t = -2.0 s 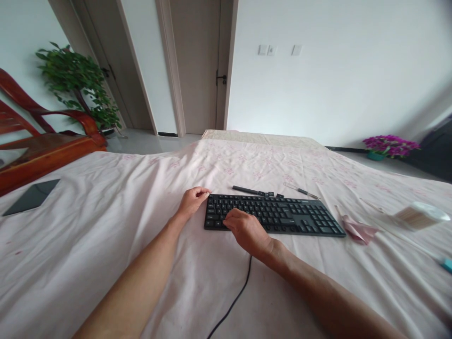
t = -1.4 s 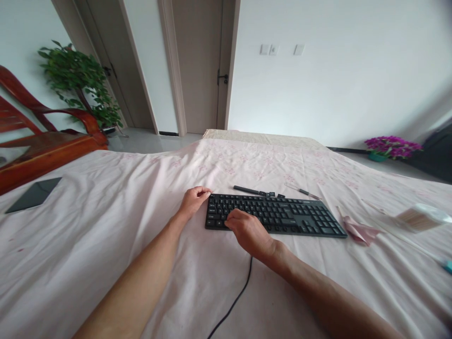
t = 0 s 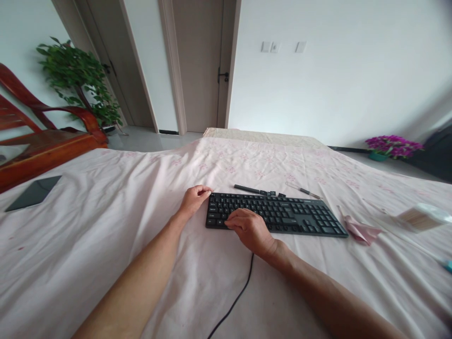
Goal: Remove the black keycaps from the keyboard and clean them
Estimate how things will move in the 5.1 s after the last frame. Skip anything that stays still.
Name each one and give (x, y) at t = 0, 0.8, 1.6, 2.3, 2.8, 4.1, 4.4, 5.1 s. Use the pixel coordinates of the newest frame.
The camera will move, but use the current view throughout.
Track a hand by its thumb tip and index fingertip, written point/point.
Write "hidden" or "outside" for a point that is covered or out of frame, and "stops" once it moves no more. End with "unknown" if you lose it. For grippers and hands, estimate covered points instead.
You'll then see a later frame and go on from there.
long black spacebar keycap: (246, 189) (246, 189) (246, 189) (246, 189) (248, 187) (248, 197) (247, 197) (252, 215)
left hand: (210, 192)/(213, 191) (210, 193)/(213, 192) (210, 192)/(213, 191) (231, 183)/(234, 180) (240, 187)/(241, 185) (237, 197)/(236, 191) (236, 195)/(233, 192) (240, 217)/(240, 210)
right hand: (230, 223)/(225, 227) (231, 223)/(226, 228) (239, 228)/(230, 233) (282, 186)/(274, 183) (286, 186)/(278, 183) (262, 197)/(258, 201) (261, 197)/(255, 193) (269, 216)/(263, 212)

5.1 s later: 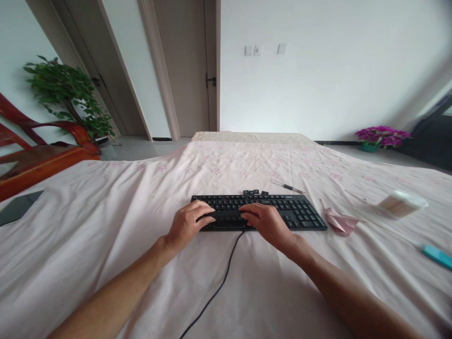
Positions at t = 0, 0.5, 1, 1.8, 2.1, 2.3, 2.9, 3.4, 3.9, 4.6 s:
long black spacebar keycap: (227, 215) (229, 224) stops
left hand: (214, 217)/(215, 211) (216, 226)/(219, 220) (214, 227)/(220, 223) (212, 228)/(219, 227) (212, 227)/(219, 227) (212, 228)/(220, 229) (214, 229)/(219, 223) stops
right hand: (244, 214)/(238, 211) (244, 225)/(241, 223) (245, 225)/(241, 223) (244, 224)/(240, 222) (246, 224)/(241, 223) (246, 224)/(242, 223) (245, 226)/(242, 225) (245, 226)/(239, 222) (244, 227)/(238, 224) (243, 226)/(238, 226)

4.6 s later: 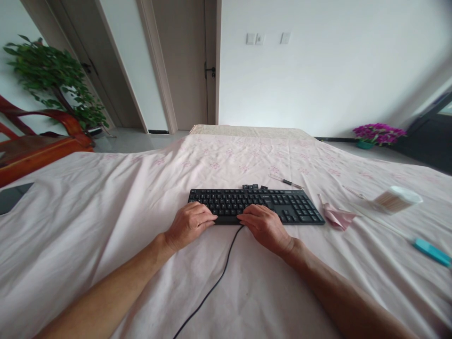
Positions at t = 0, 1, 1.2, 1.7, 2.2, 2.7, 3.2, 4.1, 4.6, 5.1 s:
small black keycap: (245, 187) (245, 187) (245, 187) (245, 187) (245, 187) (245, 187) (244, 186) (238, 183) (238, 181) (248, 212)
left hand: (213, 222)/(217, 219) (213, 222)/(218, 220) (214, 220)/(219, 219) (212, 222)/(218, 220) (213, 224)/(218, 222) (190, 191)/(194, 188) stops
right hand: (243, 221)/(238, 220) (243, 219)/(238, 218) (243, 220)/(238, 219) (245, 219)/(239, 219) (250, 224)/(240, 224) (264, 187)/(257, 185) (247, 185)/(246, 184) (241, 183)/(238, 182) (240, 181)/(238, 180) (252, 213)/(247, 209)

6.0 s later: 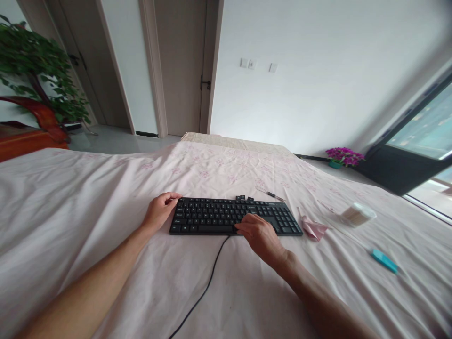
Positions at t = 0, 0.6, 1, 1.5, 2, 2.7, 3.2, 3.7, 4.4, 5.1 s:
small black keycap: (238, 198) (238, 198) (238, 198) (238, 197) (237, 195) (246, 225) (245, 228) (245, 229) (245, 229) hidden
right hand: (240, 230)/(235, 230) (252, 238)/(239, 238) (248, 209)/(239, 209) (242, 195)/(240, 196) (239, 195)/(237, 195) (248, 228)/(244, 225) (246, 230)/(243, 231) (248, 227)/(246, 236) (256, 234)/(243, 236) (245, 196)/(244, 195)

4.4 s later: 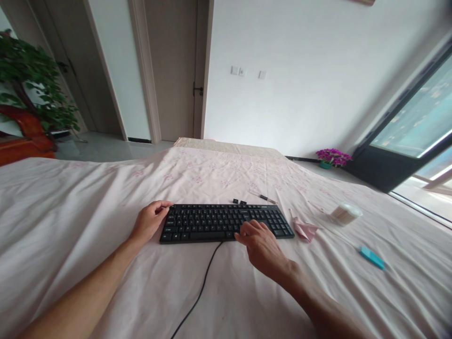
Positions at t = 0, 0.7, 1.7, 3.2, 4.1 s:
small black keycap: (235, 201) (235, 200) (242, 222) (245, 234) hidden
right hand: (247, 239)/(234, 242) (237, 201)/(236, 200) (245, 223)/(240, 218) (250, 235)/(249, 244) (250, 198)/(249, 200)

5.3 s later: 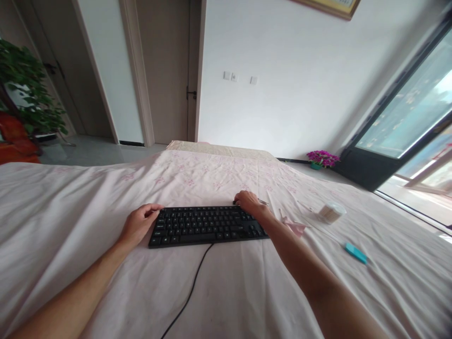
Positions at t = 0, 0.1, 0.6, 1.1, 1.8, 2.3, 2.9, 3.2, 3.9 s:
black keyboard: (219, 224) (219, 224) (219, 224) (219, 224) (219, 224) (219, 224) (219, 224) (218, 223) (205, 202)
small black keycap: (235, 202) (237, 202) (241, 199) (243, 229) (242, 233) (242, 234) hidden hidden hidden
left hand: (160, 212)/(163, 208) (159, 212)/(163, 208) (160, 212)/(162, 208) (159, 211)/(162, 208) (159, 212)/(162, 209) (159, 212)/(162, 208) (159, 210)/(158, 202) (161, 209)/(159, 200) (154, 190)/(154, 185)
right hand: (238, 203)/(235, 202) (241, 203)/(238, 202) (244, 201)/(241, 199) (245, 232)/(241, 231) (245, 233)/(247, 242) (255, 244)/(242, 241) (267, 214)/(265, 203) (263, 209)/(263, 203) (260, 194)/(254, 192)

